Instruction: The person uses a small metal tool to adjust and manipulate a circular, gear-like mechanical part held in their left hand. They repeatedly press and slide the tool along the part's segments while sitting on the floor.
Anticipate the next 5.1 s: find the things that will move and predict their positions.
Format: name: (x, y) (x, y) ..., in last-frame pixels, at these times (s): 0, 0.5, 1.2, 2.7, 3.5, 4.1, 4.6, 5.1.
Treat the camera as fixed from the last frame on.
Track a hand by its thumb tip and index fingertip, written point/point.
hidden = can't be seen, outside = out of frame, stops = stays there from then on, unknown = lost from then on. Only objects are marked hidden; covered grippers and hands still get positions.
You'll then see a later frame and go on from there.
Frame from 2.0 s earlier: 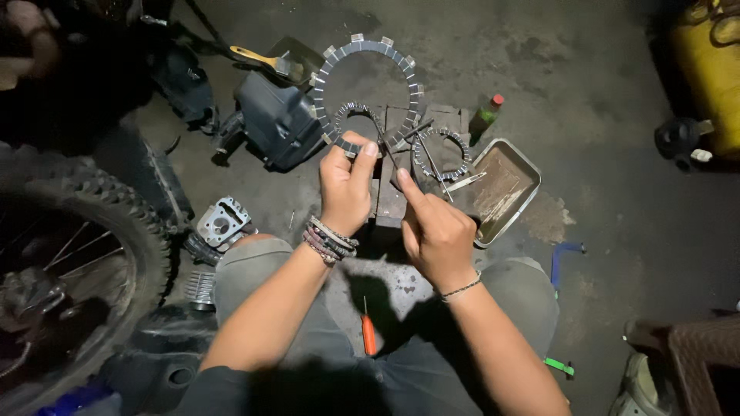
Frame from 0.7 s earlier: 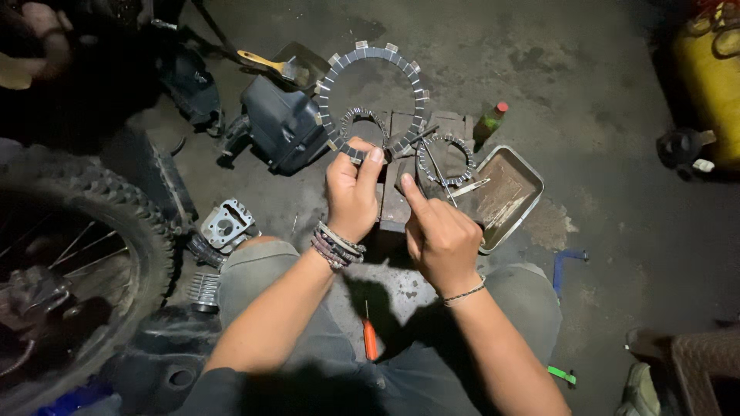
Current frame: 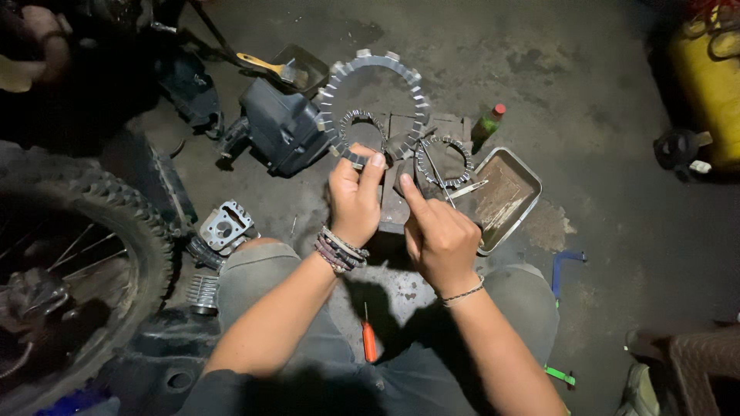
gray toothed clutch plate ring: (372, 109) (369, 110) (358, 105) (351, 100) (367, 108) (370, 112) (361, 106) (364, 106)
thin dark metal file: (392, 158) (390, 157) (387, 160) (410, 156) (391, 160) stops
left hand: (377, 153)/(382, 170) (376, 154)/(381, 170) (364, 149)/(370, 167) (356, 141)/(366, 157) (371, 149)/(377, 165) (374, 152)/(381, 170) (366, 147)/(374, 165) (366, 150)/(374, 166)
right hand: (423, 211)/(402, 180) (420, 209)/(400, 180) (419, 213)/(397, 182) (422, 213)/(419, 180) (412, 216)/(399, 183) stops

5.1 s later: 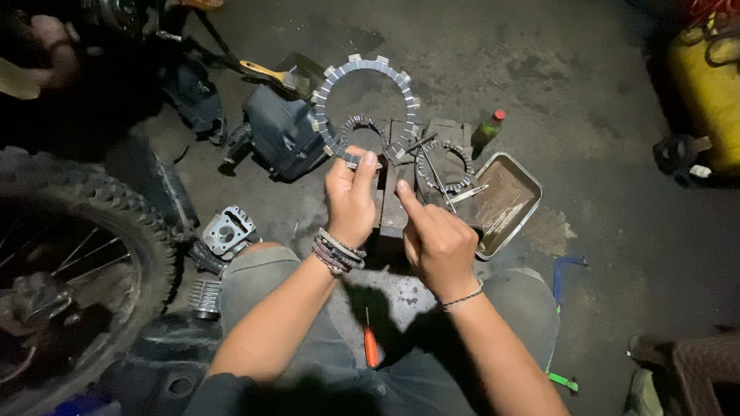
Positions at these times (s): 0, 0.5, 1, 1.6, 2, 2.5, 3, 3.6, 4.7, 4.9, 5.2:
gray toothed clutch plate ring: (365, 111) (332, 96) (349, 102) (354, 106) (369, 115) (367, 116) (370, 116) (315, 86) (374, 115) (354, 107) (352, 103)
thin dark metal file: (390, 164) (414, 165) (394, 169) (388, 169) (391, 164) (390, 161) (393, 162) (385, 174) (393, 163) (391, 165) (431, 155)
left hand: (368, 154)/(375, 170) (342, 140)/(351, 152) (354, 146)/(363, 161) (359, 148)/(367, 165) (371, 157)/(379, 174) (370, 158)/(378, 175) (375, 159)/(384, 176) (328, 132)/(339, 144) (371, 158)/(382, 180) (361, 153)/(371, 171) (357, 151)/(365, 165)
right hand: (417, 217)/(400, 187) (433, 223)/(426, 190) (417, 221)/(403, 193) (410, 223)/(398, 192) (418, 216)/(398, 187) (419, 215)/(400, 185) (417, 215)/(401, 184) (415, 233)/(398, 200) (417, 219)/(401, 187) (419, 219)/(401, 190) (437, 215)/(440, 178)

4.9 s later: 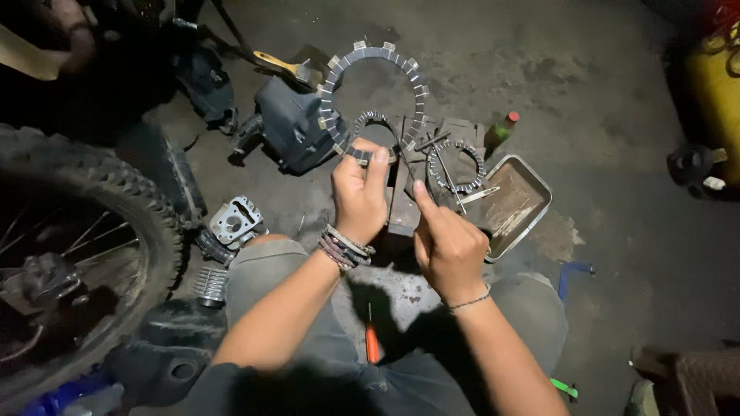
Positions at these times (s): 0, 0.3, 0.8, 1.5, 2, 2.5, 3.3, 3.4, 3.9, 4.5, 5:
gray toothed clutch plate ring: (372, 102) (370, 98) (378, 98) (384, 106) (389, 110) (383, 108) (307, 73) (308, 69) (386, 94) (387, 101) (388, 101)
thin dark metal file: (406, 162) (447, 154) (422, 164) (407, 162) (407, 157) (402, 157) (403, 178) (408, 175) (452, 183) (426, 157) (411, 163)
left hand: (377, 149)/(386, 167) (372, 146)/(380, 161) (377, 145)/(386, 161) (384, 150)/(390, 167) (388, 155)/(393, 172) (383, 153)/(388, 170) (324, 120)/(336, 132) (323, 118)/(338, 128) (373, 137)/(386, 148) (379, 144)/(389, 153) (382, 145)/(392, 151)
right hand: (431, 218)/(415, 187) (450, 215)/(455, 178) (435, 219)/(430, 190) (431, 218)/(416, 187) (432, 213)/(416, 183) (431, 213)/(412, 181) (435, 232)/(415, 204) (437, 233)/(420, 201) (453, 232)/(459, 204) (443, 224)/(440, 191) (433, 221)/(421, 188)

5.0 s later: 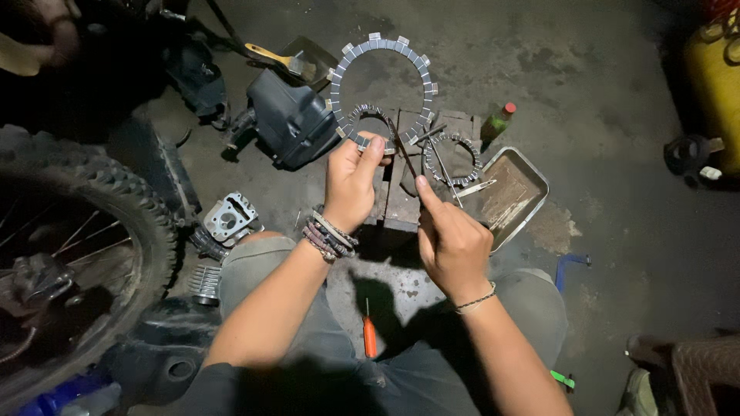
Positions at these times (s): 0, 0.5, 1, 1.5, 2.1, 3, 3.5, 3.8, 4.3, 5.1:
gray toothed clutch plate ring: (382, 94) (379, 98) (392, 105) (381, 104) (384, 106) (380, 100) (382, 106) (386, 107) (366, 97) (367, 98)
left hand: (377, 138)/(387, 145) (376, 141)/(385, 153) (384, 150)/(392, 166) (378, 146)/(386, 164) (381, 148)/(390, 167) (374, 144)/(387, 166) (381, 150)/(391, 174) (384, 152)/(392, 174) (368, 139)/(379, 161) (366, 142)/(379, 163)

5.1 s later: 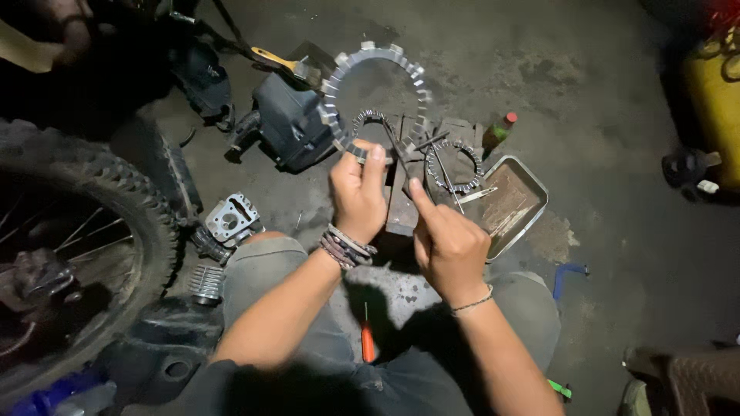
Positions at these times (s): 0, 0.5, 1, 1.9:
gray toothed clutch plate ring: (375, 104) (391, 113) (386, 110) (330, 70)
thin dark metal file: (401, 159) (405, 153) (404, 151) (420, 165)
left hand: (373, 147)/(385, 167) (385, 155)/(392, 176) (384, 153)/(394, 174) (336, 120)/(352, 133)
right hand: (429, 217)/(410, 187) (432, 207)/(415, 179) (429, 208)/(413, 177) (444, 225)/(432, 194)

